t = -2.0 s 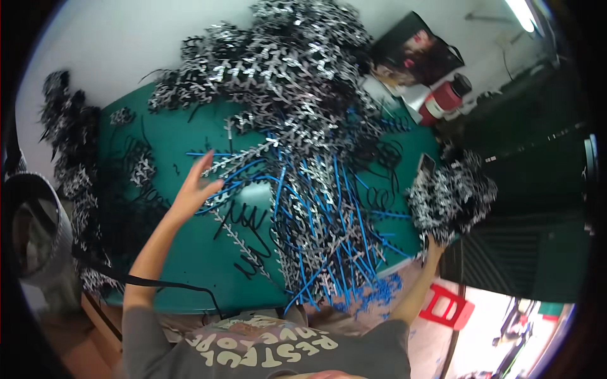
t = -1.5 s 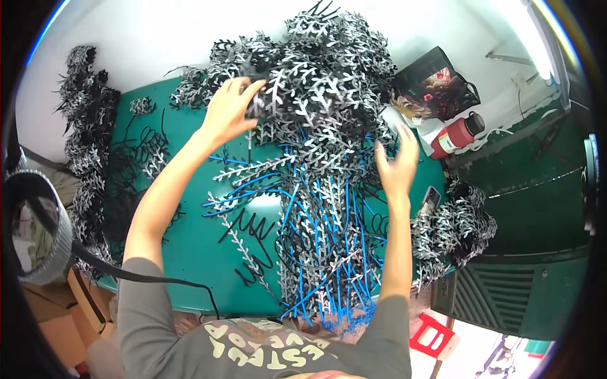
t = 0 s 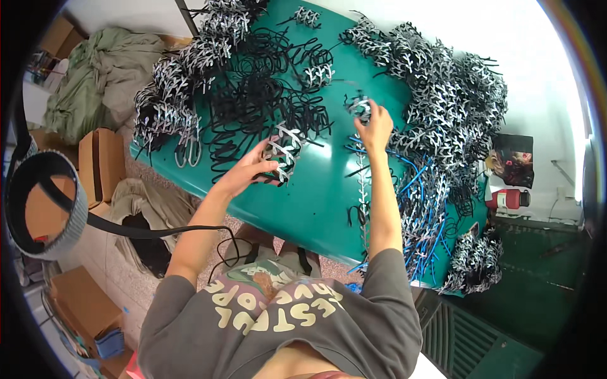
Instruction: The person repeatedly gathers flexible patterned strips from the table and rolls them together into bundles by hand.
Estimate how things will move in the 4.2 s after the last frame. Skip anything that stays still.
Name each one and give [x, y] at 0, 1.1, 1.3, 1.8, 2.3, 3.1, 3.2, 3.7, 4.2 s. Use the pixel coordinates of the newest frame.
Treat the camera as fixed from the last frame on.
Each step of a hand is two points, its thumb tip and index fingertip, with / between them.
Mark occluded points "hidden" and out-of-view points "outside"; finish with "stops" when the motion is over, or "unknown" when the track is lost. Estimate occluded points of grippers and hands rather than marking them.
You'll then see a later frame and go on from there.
bundle of silver-black leaf strips: [359, 107] [341, 220] [348, 222] [337, 214] [329, 205] [324, 196] [325, 200] [307, 199] [310, 205]
coiled silver-black leaf strip: [283, 152] [263, 209] [272, 213] [306, 225] [284, 210] [284, 196] [285, 198] hidden hidden
left hand: [274, 159]/[275, 139] [291, 193]/[289, 170] [279, 202]/[278, 179] [329, 206]/[329, 190] [286, 202]/[285, 183] [282, 187]/[307, 160] [282, 188]/[308, 161] [278, 182]/[305, 176] [291, 196]/[305, 163]
right hand: [358, 119]/[372, 101] [351, 218]/[345, 210] [340, 231]/[360, 216] [292, 227]/[313, 188] [333, 222]/[332, 216] [326, 208]/[354, 183] [324, 220]/[363, 192] [342, 201]/[345, 192] [328, 210]/[355, 192]

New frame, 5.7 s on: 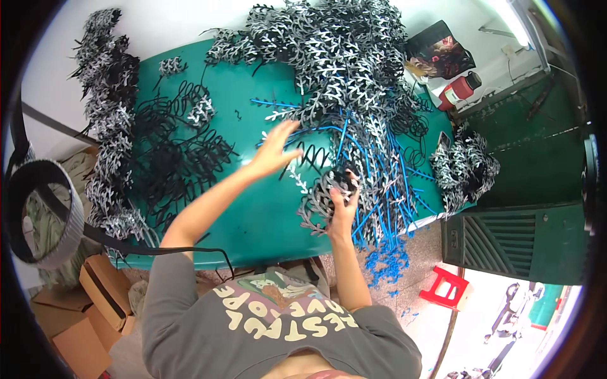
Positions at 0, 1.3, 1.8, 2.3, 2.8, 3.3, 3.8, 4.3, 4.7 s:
bundle of silver-black leaf strips: [327, 197] [266, 189] [252, 206] [247, 202] [296, 193] [345, 194] [369, 166] [291, 186] [259, 210]
coiled silver-black leaf strip: hidden [230, 214] [209, 217] hidden hidden hidden hidden hidden hidden
coiled silver-black leaf strip: hidden hidden hidden hidden hidden [327, 90] [294, 95] [248, 194] [223, 213]
left hand: [300, 153]/[295, 123] [210, 211]/[211, 166] [205, 211]/[195, 167] [215, 202]/[207, 159] [288, 188]/[276, 154] [314, 90]/[317, 81] [273, 78]/[283, 71] [253, 146]/[275, 135] [194, 194]/[210, 184]
right hand: [331, 190]/[347, 174] [249, 202]/[266, 161] [235, 209]/[242, 170] [244, 195]/[255, 167] [292, 181]/[303, 162] [354, 176]/[362, 165] [381, 156]/[386, 137] [293, 174]/[283, 152] [266, 192]/[253, 187]

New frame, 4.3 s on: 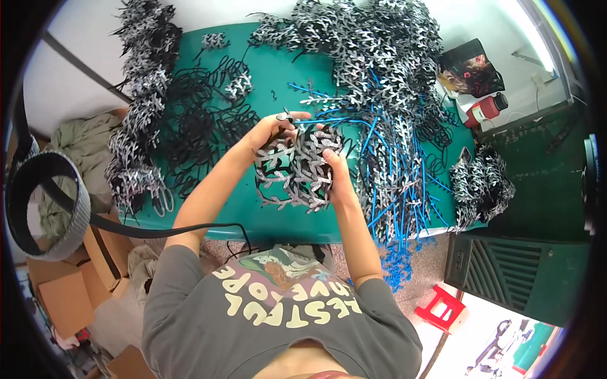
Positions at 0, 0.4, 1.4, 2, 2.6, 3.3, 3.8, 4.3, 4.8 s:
bundle of silver-black leaf strips: [317, 166] [279, 187] [268, 183] [293, 184] [357, 195] [331, 166] [292, 186] [254, 195] [234, 194]
coiled silver-black leaf strip: [275, 166] [247, 180] hidden hidden hidden hidden hidden hidden hidden
coiled silver-black leaf strip: hidden hidden hidden hidden [351, 101] [296, 148] [248, 187] [207, 201] [190, 194]
left hand: [289, 121]/[310, 116] [223, 156]/[239, 151] [252, 176]/[251, 130] [278, 163]/[291, 153] [351, 102]/[345, 109] [309, 114]/[308, 123] [233, 159]/[246, 150] [190, 178]/[208, 171] [187, 186]/[188, 158]
right hand: [323, 151]/[315, 132] [293, 167]/[280, 162] [274, 167]/[292, 145] [295, 176]/[312, 157] [370, 187]/[377, 181] [345, 153]/[337, 146] [297, 183]/[296, 160] [261, 181]/[263, 163] [234, 181]/[243, 157]

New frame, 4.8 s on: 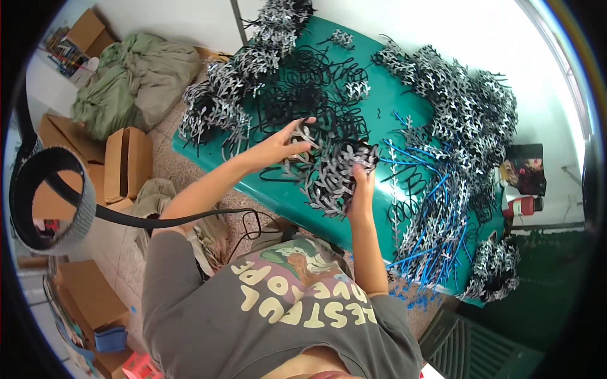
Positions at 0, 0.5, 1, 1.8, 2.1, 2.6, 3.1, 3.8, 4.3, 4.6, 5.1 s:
bundle of silver-black leaf strips: [340, 176] [346, 175] [351, 174] [351, 169] [346, 171] [350, 173] [347, 158] [327, 133] [349, 148] [367, 151] [446, 204]
coiled silver-black leaf strip: [301, 153] [310, 152] [311, 141] hidden hidden hidden hidden hidden hidden hidden hidden
left hand: [310, 146]/[313, 123] [297, 127]/[318, 135] [308, 125]/[317, 123] [350, 159]/[349, 137] [344, 139]/[357, 138] [338, 143]/[356, 139] [358, 173]/[349, 136] [321, 122]/[358, 141] [344, 134]/[369, 151] [376, 139]/[389, 152] [448, 197]/[445, 196]
right hand: [353, 164]/[359, 150] [358, 157]/[365, 144] [364, 160]/[373, 148] [375, 159]/[382, 147] [369, 160]/[375, 147] [378, 160]/[373, 149] [378, 156]/[384, 145] [431, 186]/[426, 166] [392, 194]/[392, 188] [452, 221]/[458, 216] [448, 218]/[469, 213]

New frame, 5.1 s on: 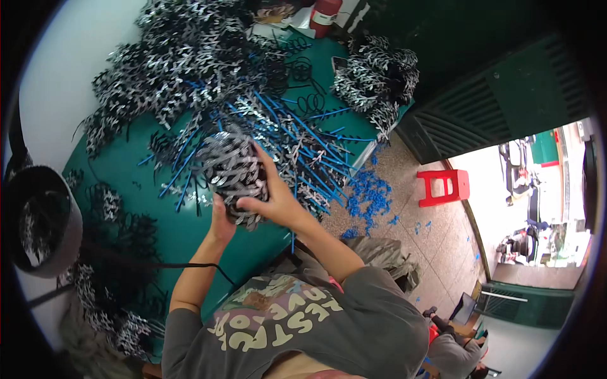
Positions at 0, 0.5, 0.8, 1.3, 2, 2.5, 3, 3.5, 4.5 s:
bundle of silver-black leaf strips: [233, 172] [382, 76] [376, 70] [369, 70] [369, 70] [369, 70] [369, 70] hidden hidden
bundle of silver-black leaf strips: hidden hidden hidden hidden hidden hidden [176, 98] [168, 105] [157, 274]
coiled silver-black leaf strip: hidden hidden hidden hidden [160, 145] [145, 148] [154, 184] [147, 198] [141, 286]
left hand: [209, 200]/[225, 167] [189, 163]/[192, 148] [179, 162]/[174, 153] [151, 129]/[142, 127] [171, 152]/[149, 139] [127, 160]/[126, 150] [138, 189]/[146, 174] [129, 203]/[137, 179] [127, 297]/[120, 262]
right hand: [237, 206]/[257, 145] [407, 94]/[414, 97] [395, 102]/[409, 100] [409, 98]/[421, 102] [371, 67]/[378, 60] [151, 164]/[146, 129] [195, 113]/[186, 86] [163, 122]/[164, 81] [147, 278]/[129, 245]

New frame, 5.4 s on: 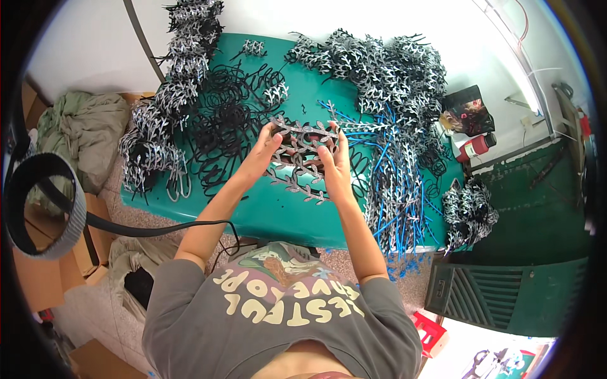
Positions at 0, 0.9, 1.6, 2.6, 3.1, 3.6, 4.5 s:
bundle of silver-black leaf strips: [302, 156] [355, 181] [390, 187] [323, 181] [324, 174] [319, 175] [320, 166]
coiled silver-black leaf strip: hidden hidden [365, 74] [295, 157] [283, 134] [291, 156] hidden
left hand: [279, 131]/[286, 125] [357, 173]/[353, 152] [355, 72]/[353, 75] [304, 146]/[310, 128] [290, 148]/[278, 123] [288, 153]/[289, 131] [310, 150]/[311, 134]
right hand: [319, 146]/[333, 123] [351, 175]/[370, 166] [398, 180]/[401, 179] [341, 169]/[327, 146] [326, 171]/[335, 142] [332, 167]/[328, 141] [328, 159]/[341, 137]

